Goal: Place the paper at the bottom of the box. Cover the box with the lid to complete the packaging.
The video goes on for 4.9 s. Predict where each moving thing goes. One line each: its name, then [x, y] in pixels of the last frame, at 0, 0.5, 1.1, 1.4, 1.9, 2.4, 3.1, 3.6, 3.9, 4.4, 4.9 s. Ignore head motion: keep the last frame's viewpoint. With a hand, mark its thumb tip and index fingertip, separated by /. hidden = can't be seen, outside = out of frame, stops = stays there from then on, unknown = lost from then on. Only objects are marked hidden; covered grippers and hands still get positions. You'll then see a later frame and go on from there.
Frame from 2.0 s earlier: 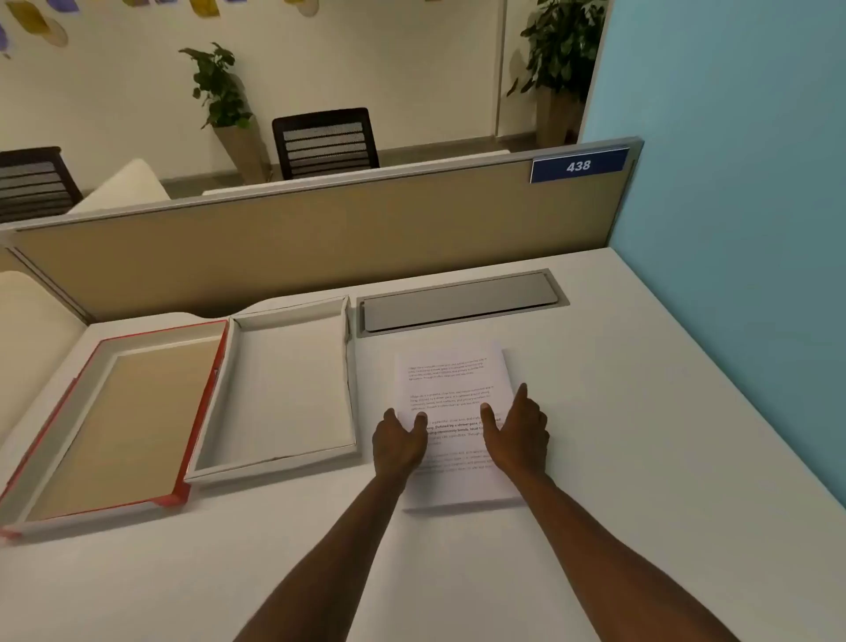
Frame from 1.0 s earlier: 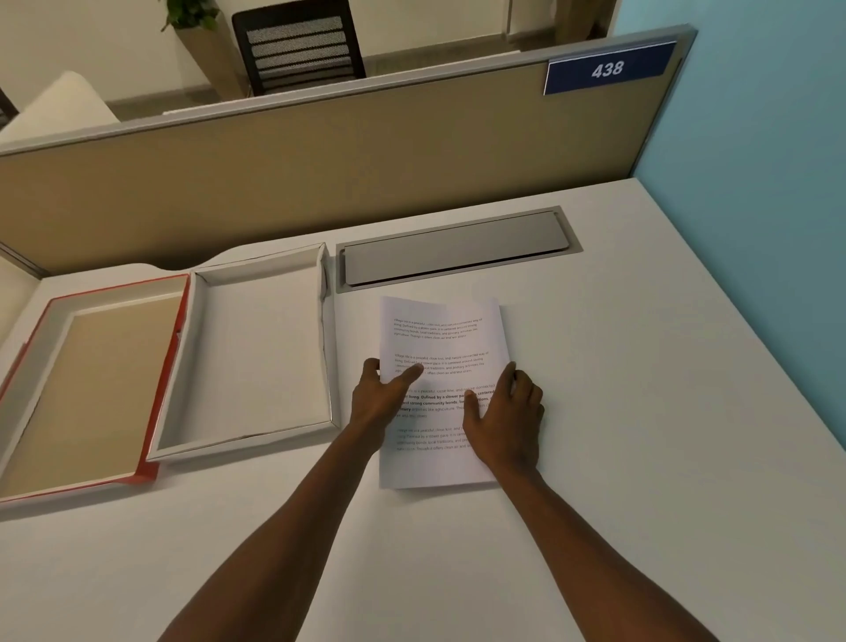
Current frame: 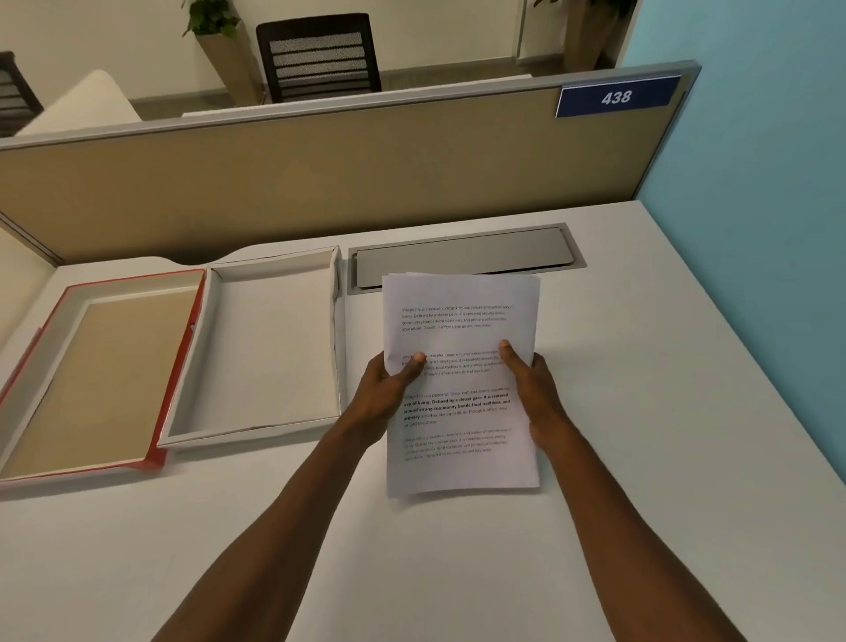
stack of printed paper: [461, 384] [465, 365] [467, 377] [446, 370] [288, 356] [242, 323] [249, 338] [244, 336] [214, 355] stops
left hand: [421, 356]/[424, 352] [426, 366]/[418, 339] [420, 381]/[413, 355] [397, 374]/[391, 353] [230, 352]/[246, 355] [209, 317]/[212, 317] [230, 328]/[214, 315] [237, 353]/[221, 323] [185, 366]/[181, 344] [57, 442]/[32, 426] outside
right hand: [505, 344]/[510, 353] [517, 355]/[527, 339] [511, 381]/[533, 355] [498, 376]/[513, 362] [342, 336]/[352, 332] [288, 310]/[311, 312] [290, 345]/[312, 308] [266, 363]/[291, 329] [216, 374]/[244, 335] [140, 465]/[150, 419] [134, 460]/[155, 412]

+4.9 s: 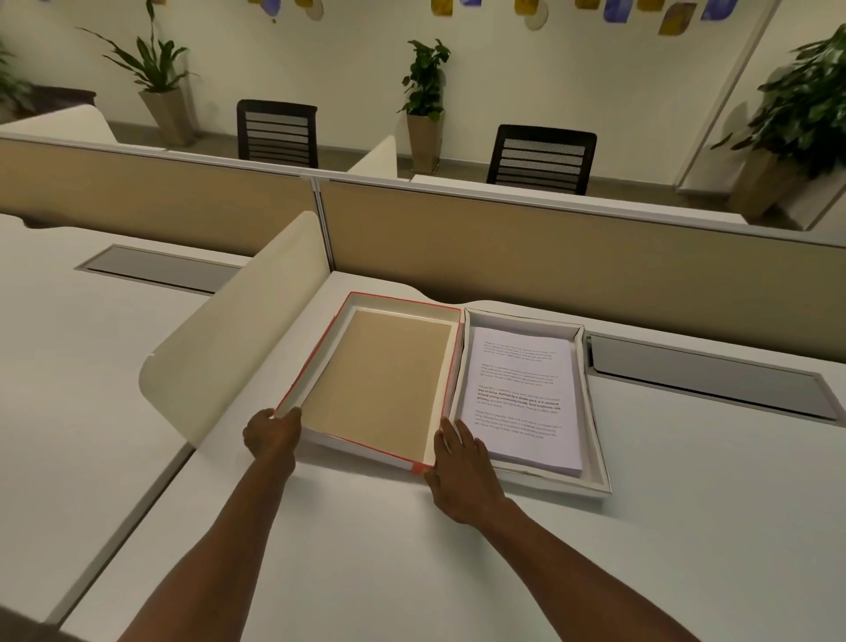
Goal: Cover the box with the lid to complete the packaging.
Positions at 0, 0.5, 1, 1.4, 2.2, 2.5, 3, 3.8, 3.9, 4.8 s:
orange-edged box lid: [381, 377] [394, 352] [424, 342] [447, 322] [535, 385] [535, 381] [526, 380] [518, 401] [518, 402] [513, 406]
left hand: [300, 412]/[279, 415] [343, 374]/[320, 350] [378, 364]/[365, 342] [390, 377]/[406, 377] [483, 419]/[451, 377] [493, 409]/[456, 376] [488, 405]/[455, 373] [474, 442]/[444, 397] [484, 442]/[456, 399] [487, 432]/[459, 387]
right hand: [426, 463]/[440, 426] [384, 308]/[389, 323] [427, 299]/[425, 301] [534, 300]/[517, 296] [613, 456]/[633, 436] [606, 446]/[625, 427] [596, 438]/[611, 422] [568, 466]/[602, 438] [555, 466]/[590, 435] [546, 444]/[579, 415]

